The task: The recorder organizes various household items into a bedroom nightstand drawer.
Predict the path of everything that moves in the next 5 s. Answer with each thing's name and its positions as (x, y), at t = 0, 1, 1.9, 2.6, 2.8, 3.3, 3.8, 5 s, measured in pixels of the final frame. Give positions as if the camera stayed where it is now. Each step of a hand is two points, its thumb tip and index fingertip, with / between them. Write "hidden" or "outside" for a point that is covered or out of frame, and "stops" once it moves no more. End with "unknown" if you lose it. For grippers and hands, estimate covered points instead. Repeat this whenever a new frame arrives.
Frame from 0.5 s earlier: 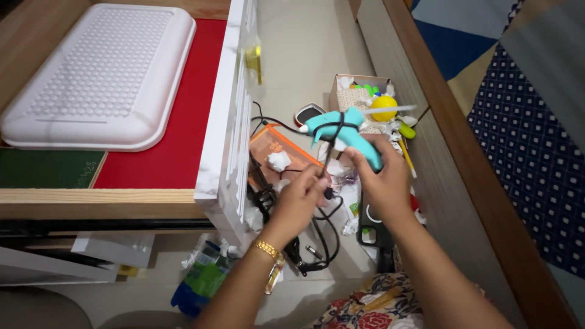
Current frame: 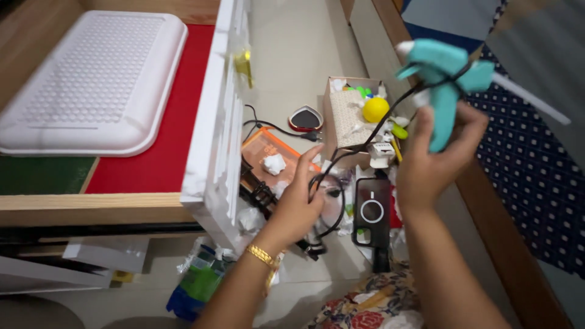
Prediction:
teal hot glue gun with black cord: (444, 78) (302, 138) (335, 145) (323, 187) (318, 186) (328, 167) (330, 148) (328, 143)
left hand: (319, 195)/(325, 156) (318, 181)/(298, 143) (292, 177)/(293, 171) (301, 173)/(293, 171) (295, 171)/(300, 172) (301, 184)/(305, 173) (306, 184)/(304, 178) (307, 177)/(308, 184)
right hand: (420, 111)/(438, 115) (317, 165)/(328, 150) (343, 162)/(358, 151) (335, 203)/(341, 187) (335, 198)/(338, 189) (348, 182)/(348, 173) (334, 168)/(351, 154) (332, 164)/(350, 151)

